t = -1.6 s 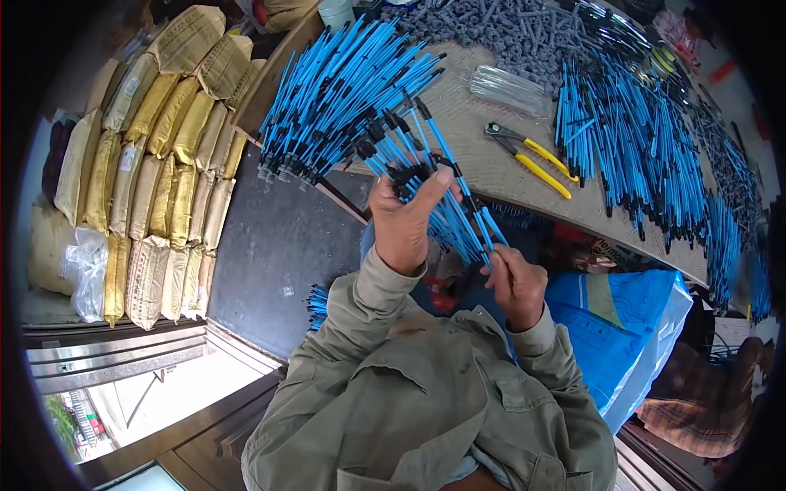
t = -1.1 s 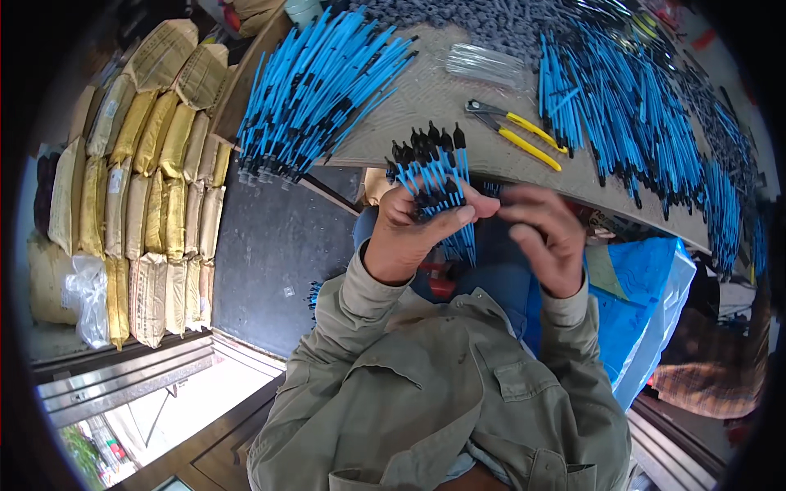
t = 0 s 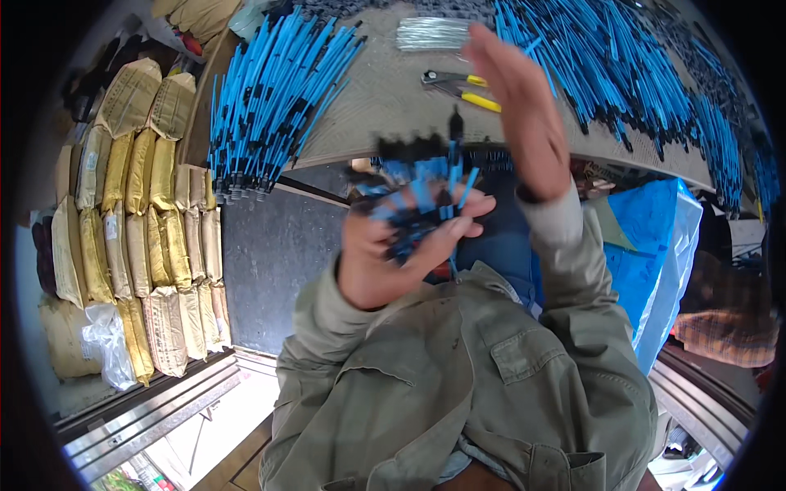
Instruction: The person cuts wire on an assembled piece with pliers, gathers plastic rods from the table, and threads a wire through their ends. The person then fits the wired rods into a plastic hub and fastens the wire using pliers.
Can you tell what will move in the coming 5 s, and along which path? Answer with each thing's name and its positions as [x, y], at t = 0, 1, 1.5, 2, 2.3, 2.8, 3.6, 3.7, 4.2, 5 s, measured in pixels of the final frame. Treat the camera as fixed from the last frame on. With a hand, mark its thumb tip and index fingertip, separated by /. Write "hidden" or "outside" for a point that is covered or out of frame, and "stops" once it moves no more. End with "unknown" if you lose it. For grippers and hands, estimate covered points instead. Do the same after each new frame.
bundle of blue and black plastic rods: [420, 196] [406, 146] [377, 254] [394, 186] [365, 185] [371, 173] [390, 161] [393, 159] [396, 153] [414, 158]
left hand: [467, 227]/[475, 196] [434, 72]/[441, 56] [387, 251]/[426, 271] [392, 211]/[425, 199] [364, 210]/[398, 207] [350, 205]/[373, 203] [388, 187]/[395, 169] [389, 180]/[395, 164] [414, 178]/[418, 154] [440, 186]/[447, 170]
right hand: [468, 121]/[468, 83] [481, 200]/[385, 227] [496, 165]/[386, 157] [479, 152]/[470, 145] [442, 197]/[436, 182] [474, 179]/[457, 158] [442, 204]/[445, 193] [443, 204]/[449, 191] [440, 200]/[445, 187] [444, 140]/[419, 108]

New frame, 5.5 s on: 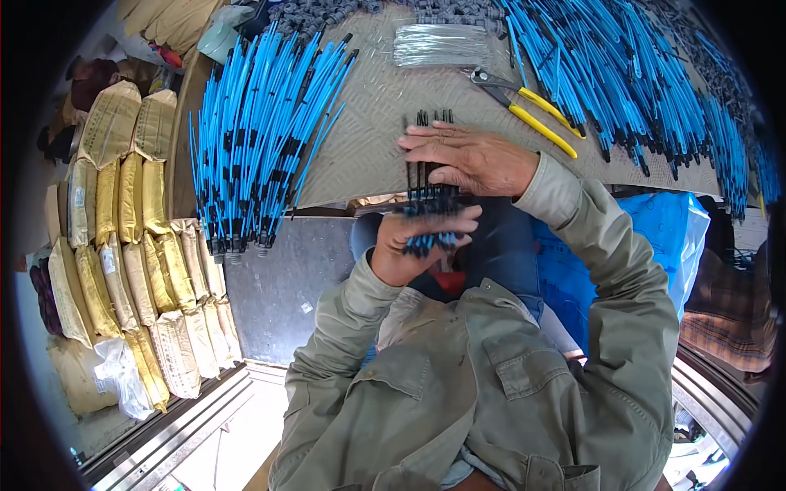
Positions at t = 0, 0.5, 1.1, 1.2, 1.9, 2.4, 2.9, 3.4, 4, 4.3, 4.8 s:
bundle of blue and black plastic rods: [430, 206] [426, 196] [421, 185] [422, 180] [422, 183] [419, 183] [419, 182] [417, 180] [418, 181] [421, 180] [426, 181]
thin silver wire: hidden hidden hidden hidden [456, 203] [452, 193] [438, 197] [432, 196] stops
left hand: [459, 249]/[472, 226] [460, 236]/[469, 214] [455, 230]/[462, 197] [450, 218]/[455, 183] [438, 225]/[450, 191] [426, 226]/[436, 193] [434, 224]/[435, 193] [434, 220]/[433, 196] [427, 219]/[433, 201] [438, 224]/[446, 197] [438, 224]/[445, 192]
right hand: [439, 188]/[404, 157] [453, 152]/[420, 129] [439, 46]/[436, 33] [435, 40]/[442, 36] [500, 199]/[490, 189] [496, 208]/[483, 185] [482, 212]/[466, 193] [481, 200]/[462, 186] [481, 206]/[477, 189] [481, 197]/[472, 180] [487, 199]/[473, 185]

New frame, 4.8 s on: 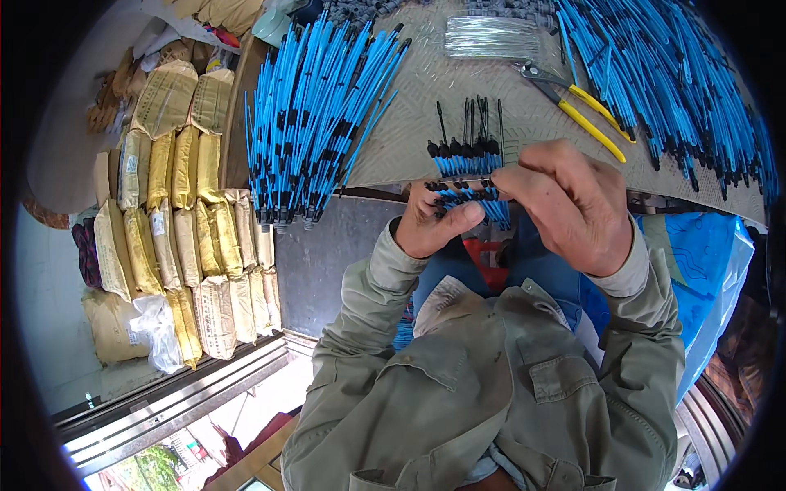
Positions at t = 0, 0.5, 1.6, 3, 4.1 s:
thin silver wire: [467, 179] [450, 179] [464, 163] [450, 168] [443, 182]
thin silver wire: hidden hidden hidden [504, 128] [487, 137]
left hand: [477, 212]/[488, 182] [483, 212]/[491, 182] [503, 210]/[513, 185] [496, 214]/[506, 192] [493, 217]/[502, 185]
right hand: [525, 191]/[509, 174] [518, 189]/[495, 169] [489, 16]/[489, 14] [545, 144]/[540, 136] [501, 150]/[479, 134]

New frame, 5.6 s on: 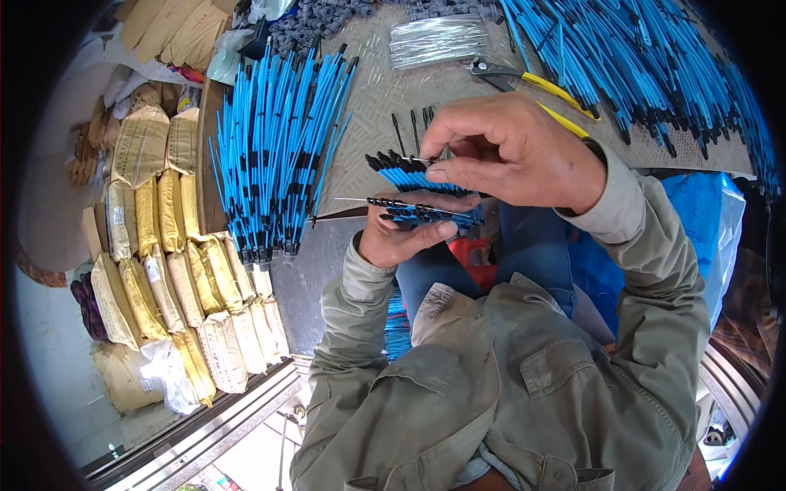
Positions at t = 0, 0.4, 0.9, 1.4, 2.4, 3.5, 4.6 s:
bundle of blue and black plastic rods: [418, 184] [417, 187] [418, 185] [413, 183] [408, 188] [427, 192] [444, 217]
thin silver wire: [403, 206] [405, 211] [407, 205] [406, 208] [407, 218] [425, 219] [462, 280]
thin silver wire: [424, 160] [413, 169] [415, 157] [403, 159] [390, 167] hidden [449, 251]
left hand: [456, 231]/[465, 204] [453, 233]/[465, 208] [456, 231]/[465, 207] [453, 231]/[460, 213] [454, 234]/[455, 213] [466, 239]/[473, 216] [458, 250]/[477, 216]
right hand: [450, 171]/[442, 158] [443, 174]/[441, 161] [438, 166]/[426, 152] [423, 169]/[408, 147] [414, 170]/[396, 155] [408, 169]/[416, 149] [452, 199]/[415, 164]

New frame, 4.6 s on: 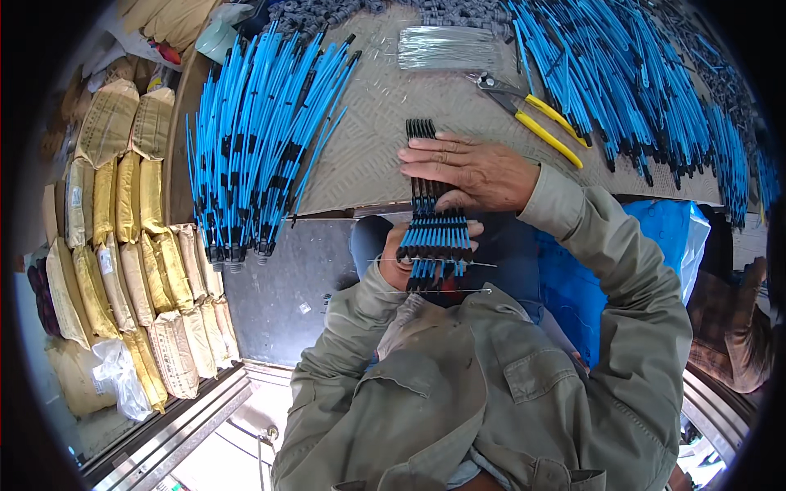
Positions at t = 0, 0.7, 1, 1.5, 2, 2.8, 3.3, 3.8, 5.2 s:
bundle of blue and black plastic rods: [434, 227] [442, 220] [438, 215] [442, 227] [441, 213] [449, 224] [452, 228] [444, 232] [464, 228]
thin silver wire: [448, 291] [452, 234] [442, 218] [459, 232] [438, 224] [470, 264] [470, 276] [466, 281] [476, 273]
thin silver wire: [436, 261] [444, 209] [448, 201] [448, 202] [445, 202] [470, 248] [479, 261] [461, 269] [497, 254]
left hand: [446, 261]/[469, 229] [437, 295]/[451, 230] [401, 299]/[397, 239] [411, 258]/[408, 244] [402, 271]/[389, 227] [410, 224]/[462, 169] [412, 211]/[467, 173] [409, 225]/[463, 175] [419, 233]/[472, 170]
right hand: [440, 209]/[407, 170] [435, 190]/[408, 162] [432, 185]/[409, 157] [433, 186]/[409, 154] [432, 184]/[406, 154] [449, 42]/[457, 38] [478, 97]/[473, 95] [480, 124]/[467, 120] [467, 115]/[465, 108]

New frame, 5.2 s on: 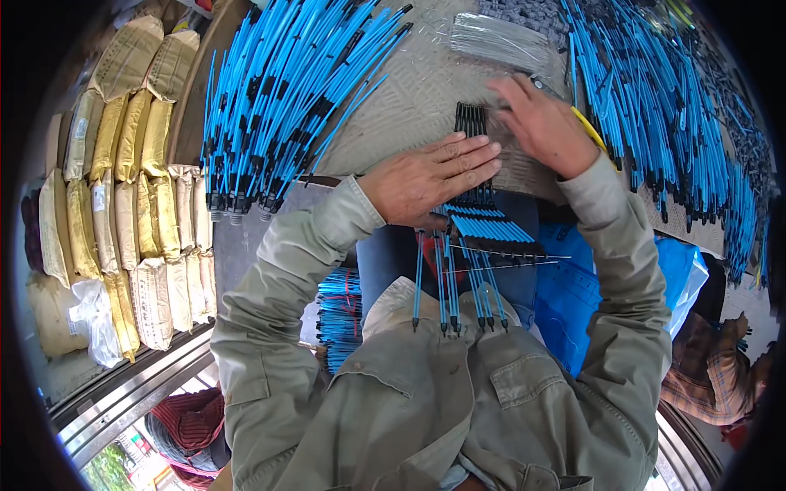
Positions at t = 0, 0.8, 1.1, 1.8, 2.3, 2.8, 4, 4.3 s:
bundle of blue and black plastic rods: [481, 221] [472, 227] [468, 228] [467, 227] [469, 232] [472, 225] [472, 214] [469, 216]
thin silver wire: [485, 269] [477, 277] [473, 267] [473, 273] [478, 273] [477, 265] [482, 238] [481, 239]
thin silver wire: [510, 254] [494, 264] [489, 265] [488, 266] [491, 270] [496, 257] [481, 192] [480, 194]
thin silver wire: [489, 107] [486, 111] [486, 113] [477, 111] [475, 109] [473, 112] [478, 119] [484, 121]
left hand: [432, 217]/[503, 165] [435, 212]/[497, 170] [429, 206]/[494, 171] [429, 206]/[492, 175] [426, 215]/[496, 180] [436, 236]/[499, 179] [459, 237]/[498, 172] [456, 242]/[494, 168]
right hand: [507, 110]/[508, 103] [520, 118]/[510, 108] [516, 123]/[507, 113] [511, 124]/[496, 112] [512, 117]/[498, 109] [510, 110]/[506, 100] [530, 281]/[518, 268] [530, 275]/[524, 266]

